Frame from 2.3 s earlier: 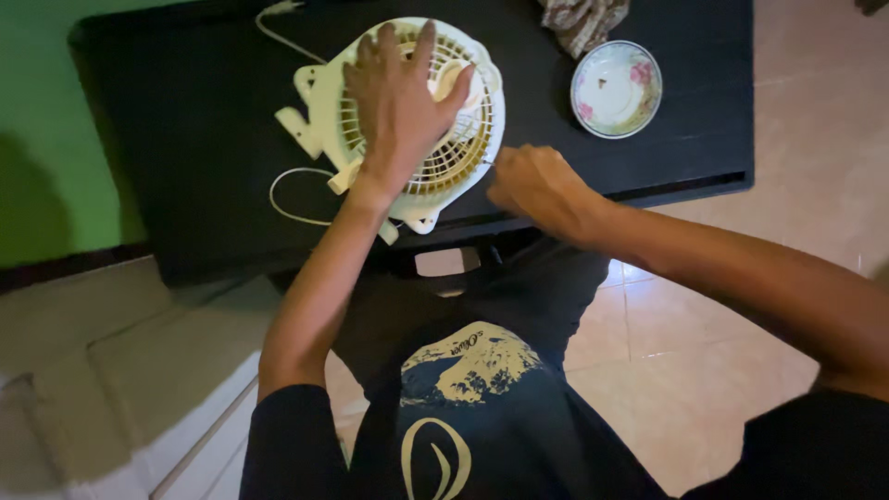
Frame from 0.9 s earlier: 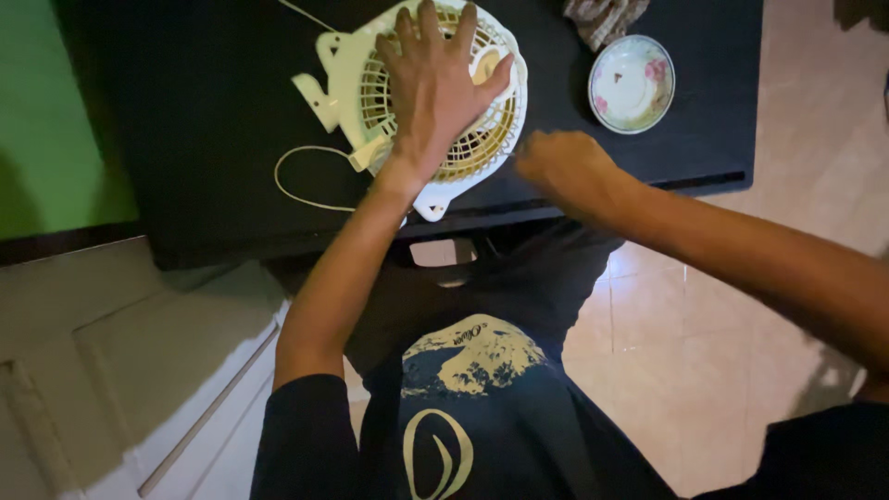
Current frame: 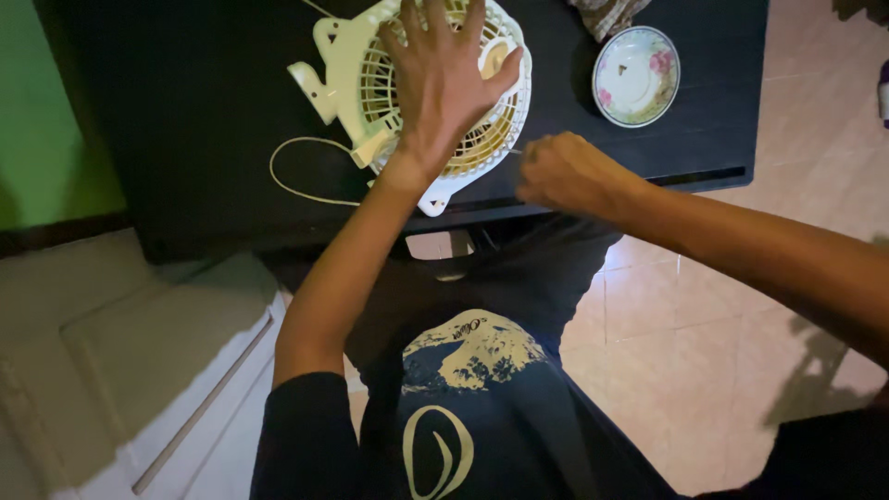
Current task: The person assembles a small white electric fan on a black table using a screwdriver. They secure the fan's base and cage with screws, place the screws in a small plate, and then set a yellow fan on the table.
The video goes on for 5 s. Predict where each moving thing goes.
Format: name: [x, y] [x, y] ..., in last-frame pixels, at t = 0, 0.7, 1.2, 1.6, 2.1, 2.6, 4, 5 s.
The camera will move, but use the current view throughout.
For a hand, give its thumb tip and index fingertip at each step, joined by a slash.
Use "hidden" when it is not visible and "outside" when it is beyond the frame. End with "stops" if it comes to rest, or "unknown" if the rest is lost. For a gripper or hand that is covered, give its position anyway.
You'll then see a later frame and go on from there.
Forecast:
small white electric fan: [431, 92] [433, 95] [436, 95] [430, 92] [435, 100] [438, 95] [437, 94] [453, 111]
thin screwdriver: [525, 154] [526, 152] [529, 153] [529, 153] [529, 153] hidden [528, 150] [661, 64]
left hand: [513, 49]/outside [515, 51]/outside [517, 50]/outside [516, 47]/outside [517, 50]/outside [514, 47]/outside [514, 46]/outside [416, 49]/[393, 24]
right hand: [545, 185]/[550, 183] [554, 174]/[562, 174] [542, 170]/[547, 159] [534, 173]/[537, 169] [553, 171]/[562, 169] [544, 171]/[546, 161] [540, 176]/[543, 173] [640, 81]/[656, 68]

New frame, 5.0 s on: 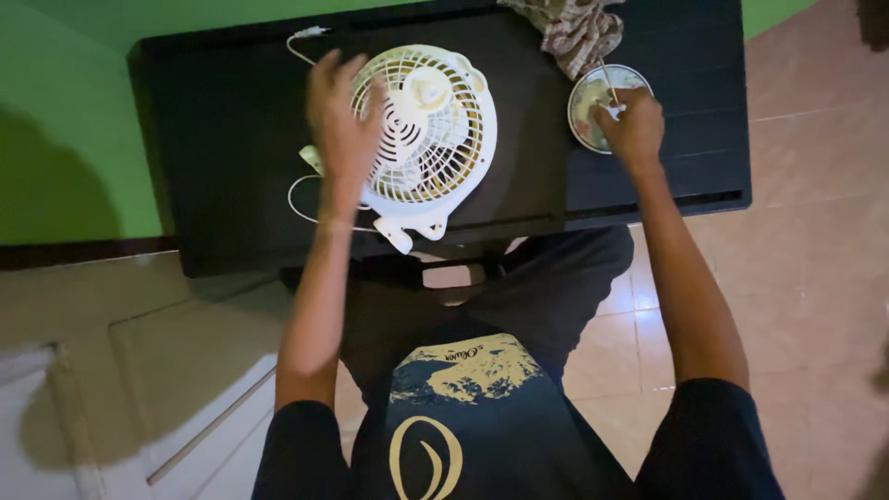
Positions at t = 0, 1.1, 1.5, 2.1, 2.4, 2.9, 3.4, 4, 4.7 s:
small white electric fan: [414, 136] [403, 109] stops
thin screwdriver: [614, 94] [632, 76] [516, 161] [498, 187] [494, 191] [622, 100] [610, 87] [523, 151] [411, 233]
left hand: [377, 86]/[360, 67] [372, 209]/[352, 191] [387, 215]/[372, 196] [390, 215]/[374, 197] [391, 216]/[375, 197] [389, 216]/[372, 197] [392, 216]/[376, 197] [407, 218]/[392, 200] [406, 221]/[392, 200]
right hand: [595, 110]/[610, 99] [602, 105]/[605, 105] [502, 181]/[506, 175] [484, 180]/[486, 174] [488, 184]/[484, 174] [595, 121]/[601, 113] [597, 113]/[602, 108] [498, 191]/[495, 193] [410, 217]/[403, 207]

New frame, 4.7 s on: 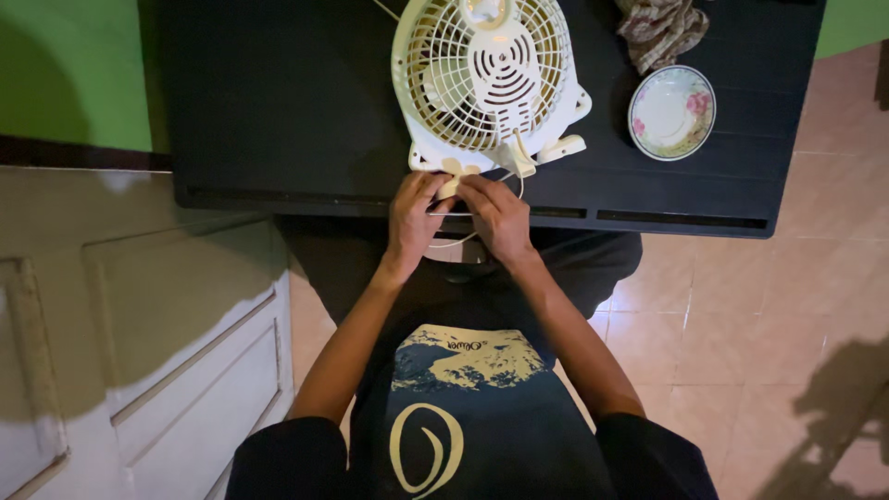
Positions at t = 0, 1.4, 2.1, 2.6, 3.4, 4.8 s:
thin screwdriver: [465, 214] [601, 154] [574, 153] [570, 154] [579, 152] [580, 160]
right hand: [466, 195]/[464, 184] [633, 174]/[620, 157] [590, 177]/[598, 179] [598, 185]/[596, 175] [599, 167]/[606, 163] [595, 181]/[600, 158]

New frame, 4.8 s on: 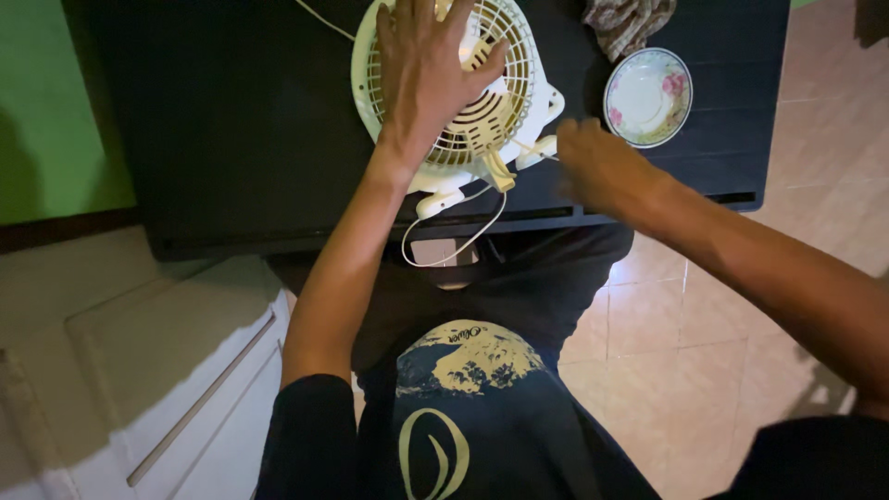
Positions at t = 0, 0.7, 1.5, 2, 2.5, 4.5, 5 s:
right hand: [569, 177]/[571, 153] [578, 169]/[579, 160] [574, 185]/[578, 183] [574, 179]/[576, 170] [566, 167]/[572, 163] [580, 178]/[572, 167] [567, 172]/[573, 158]

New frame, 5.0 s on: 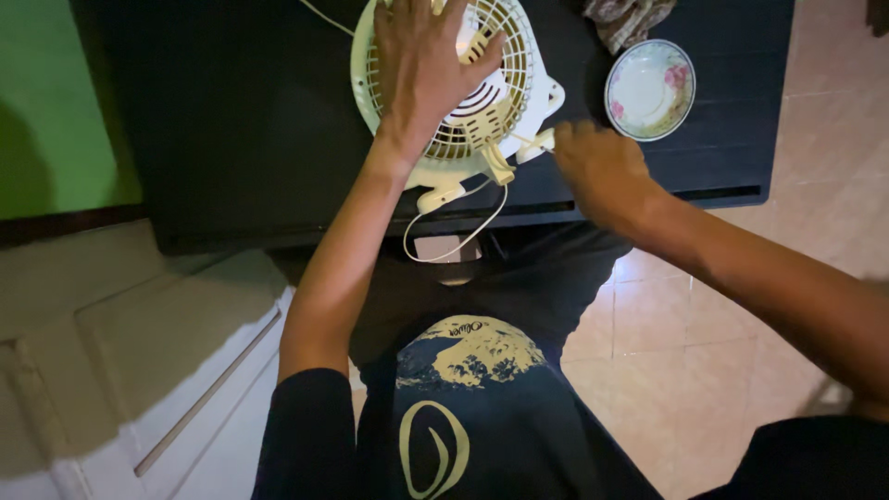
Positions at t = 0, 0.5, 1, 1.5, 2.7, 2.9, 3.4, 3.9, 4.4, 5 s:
thin screwdriver: [549, 150] [549, 144] [568, 191] [467, 207] [433, 203] hidden hidden hidden hidden hidden
left hand: [498, 39]/outside [506, 37]/outside [442, 111]/[430, 110] [434, 211]/[427, 191] [438, 209]/[436, 194] [439, 209]/[441, 194] [439, 206]/[440, 191] stops
right hand: [567, 167]/[573, 153] [561, 148]/[576, 149] [590, 212]/[584, 191] [501, 225]/[480, 203] [450, 221]/[450, 207] [466, 232]/[459, 214] [467, 238]/[458, 216] [466, 239]/[451, 213] stops

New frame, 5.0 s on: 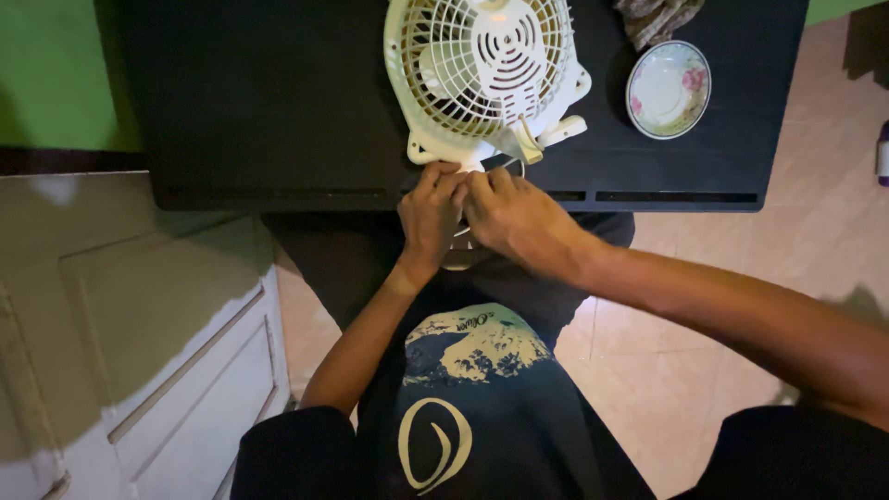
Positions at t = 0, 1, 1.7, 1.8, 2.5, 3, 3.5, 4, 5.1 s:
left hand: [464, 185]/[464, 176] [461, 187]/[465, 171] [465, 187]/[462, 169] [464, 185]/[462, 170] [461, 185]/[457, 166] [458, 188]/[458, 164] [455, 186]/[459, 161] stops
right hand: [496, 215]/[482, 189] [494, 207]/[487, 191] [492, 194]/[491, 179] [493, 198]/[479, 173] [497, 197]/[485, 183] [494, 198]/[485, 180] [503, 194]/[497, 184] [485, 204]/[483, 199] [477, 203]/[476, 203]

